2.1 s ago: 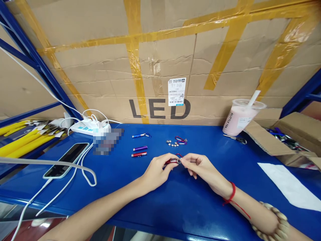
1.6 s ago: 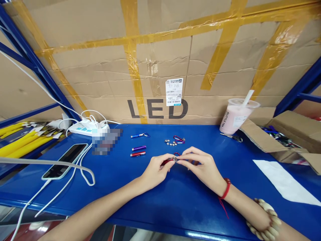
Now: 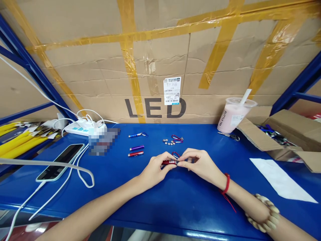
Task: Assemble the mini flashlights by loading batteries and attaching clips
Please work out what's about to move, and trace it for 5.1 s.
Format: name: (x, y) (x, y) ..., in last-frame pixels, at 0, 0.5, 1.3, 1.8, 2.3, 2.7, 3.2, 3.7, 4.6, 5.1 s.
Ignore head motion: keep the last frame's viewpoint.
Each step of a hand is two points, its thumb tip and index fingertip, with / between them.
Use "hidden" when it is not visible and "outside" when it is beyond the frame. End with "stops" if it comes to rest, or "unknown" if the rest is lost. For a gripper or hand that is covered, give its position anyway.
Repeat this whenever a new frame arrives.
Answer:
red mini flashlight body: (169, 162) (168, 162) (169, 165) (169, 160) (169, 165) (170, 168) (171, 162) (170, 161) (171, 168) (172, 169)
left hand: (176, 164)/(177, 162) (176, 165)/(176, 161) (173, 165)/(174, 169) (172, 161)/(178, 159) (173, 167)/(177, 168) (174, 169)/(173, 172) (174, 164)/(180, 161) (172, 161)/(176, 161) (173, 169)/(173, 171) (174, 170)/(173, 175)
right hand: (177, 163)/(177, 163) (177, 164)/(177, 164) (176, 165)/(180, 170) (176, 159)/(178, 161) (179, 164)/(179, 167) (176, 166)/(179, 170) (177, 159)/(186, 170) (177, 163)/(177, 165) (178, 168)/(179, 174) (175, 167)/(182, 183)

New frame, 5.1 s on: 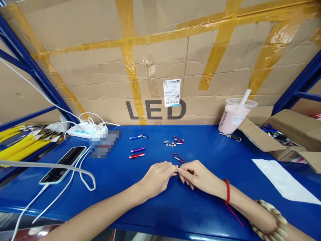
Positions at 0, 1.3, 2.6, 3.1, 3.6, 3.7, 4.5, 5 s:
red mini flashlight body: (173, 171) (171, 162) (173, 167) (172, 167) (172, 167) (172, 167) (172, 170) (172, 170)
small flashlight end cap: hidden (176, 160) (179, 168) (177, 167) (177, 168) (177, 167) (180, 171) (179, 171)
left hand: (175, 172)/(175, 177) (172, 163)/(176, 163) (173, 168)/(175, 171) (174, 167)/(175, 172) (173, 168)/(179, 167) (174, 168)/(179, 167) (175, 171)/(179, 172) (174, 172)/(179, 172)
right hand: (176, 168)/(184, 185) (176, 163)/(178, 165) (179, 166)/(180, 169) (176, 165)/(180, 171) (177, 168)/(178, 171) (177, 168)/(179, 171) (178, 170)/(181, 173) (177, 171)/(181, 175)

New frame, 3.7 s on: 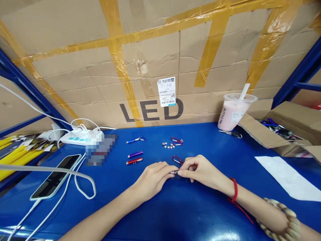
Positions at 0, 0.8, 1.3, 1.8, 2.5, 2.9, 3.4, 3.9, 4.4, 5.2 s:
red mini flashlight body: (172, 173) (172, 176) (171, 176) (171, 177) (170, 172) (167, 171) (165, 168) (165, 169) (168, 174) (168, 174)
small flashlight end cap: (177, 173) (179, 176) (179, 176) (177, 177) (175, 171) (174, 170) (172, 167) (173, 168) (175, 173) (175, 175)
left hand: (173, 174)/(179, 172) (174, 177)/(179, 177) (174, 178)/(179, 178) (173, 177)/(174, 183) (171, 173)/(177, 171) (171, 172)/(176, 171) (170, 170)/(174, 167) (170, 170)/(174, 168) (172, 175)/(175, 175) (172, 175)/(172, 178)
right hand: (176, 173)/(178, 176) (177, 176)/(181, 179) (177, 177)/(182, 181) (176, 176)/(181, 187) (174, 171)/(178, 184) (173, 172)/(178, 181) (173, 170)/(174, 167) (174, 170)/(174, 167) (175, 171)/(176, 173) (175, 174)/(177, 176)

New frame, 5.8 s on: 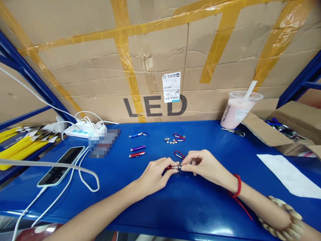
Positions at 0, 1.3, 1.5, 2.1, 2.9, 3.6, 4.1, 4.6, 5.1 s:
red mini flashlight body: (173, 167) (172, 171) (172, 172) (173, 166) (167, 159) (171, 163) (173, 167) (174, 171) (173, 166)
small flashlight end cap: (181, 167) (181, 170) (180, 170) (180, 165) (176, 157) (178, 162) (180, 167) (181, 170) (178, 164)
left hand: (177, 169)/(178, 169) (178, 172)/(177, 175) (177, 172)/(176, 178) (176, 167)/(183, 163) (171, 160)/(176, 156) (174, 163)/(179, 163) (174, 167)/(180, 169) (178, 172)/(180, 175) (177, 166)/(183, 165)
right hand: (179, 167)/(182, 168) (183, 167)/(184, 176) (182, 169)/(186, 179) (178, 164)/(185, 180) (182, 162)/(177, 158) (182, 163)/(179, 163) (182, 166)/(182, 169) (178, 171)/(183, 174) (177, 166)/(180, 168)

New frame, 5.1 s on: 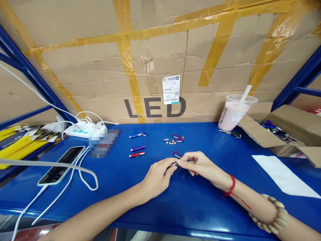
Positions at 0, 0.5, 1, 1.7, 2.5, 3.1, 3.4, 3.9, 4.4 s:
left hand: (175, 165)/(182, 165) (174, 162)/(176, 167) (175, 162)/(175, 169) (174, 163)/(178, 164) (175, 164)/(180, 164) (175, 164)/(177, 171) (176, 167)/(181, 171) (176, 167)/(181, 169) (176, 168)/(182, 166)
right hand: (176, 165)/(179, 167) (176, 163)/(175, 160) (178, 163)/(175, 159) (178, 162)/(175, 160) (179, 162)/(177, 160) (180, 161)/(178, 162) (183, 163)/(179, 167) (179, 164)/(180, 167) (178, 164)/(180, 167)

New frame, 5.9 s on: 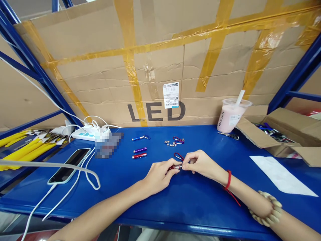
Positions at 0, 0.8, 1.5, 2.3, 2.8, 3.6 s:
red mini flashlight body: (174, 167) (175, 170) (174, 167) (172, 161) (174, 166) (173, 167)
small flashlight end cap: (181, 167) (181, 170) (178, 166) (176, 160) (178, 166) (178, 168)
left hand: (178, 169)/(182, 166) (178, 170)/(177, 175) (176, 167)/(184, 164) (172, 162)/(176, 166) (175, 166)/(177, 171) (175, 168)/(177, 170)
right hand: (179, 167)/(182, 169) (178, 171)/(183, 173) (177, 167)/(183, 170) (178, 162)/(177, 159) (182, 163)/(179, 166) (177, 165)/(179, 168)

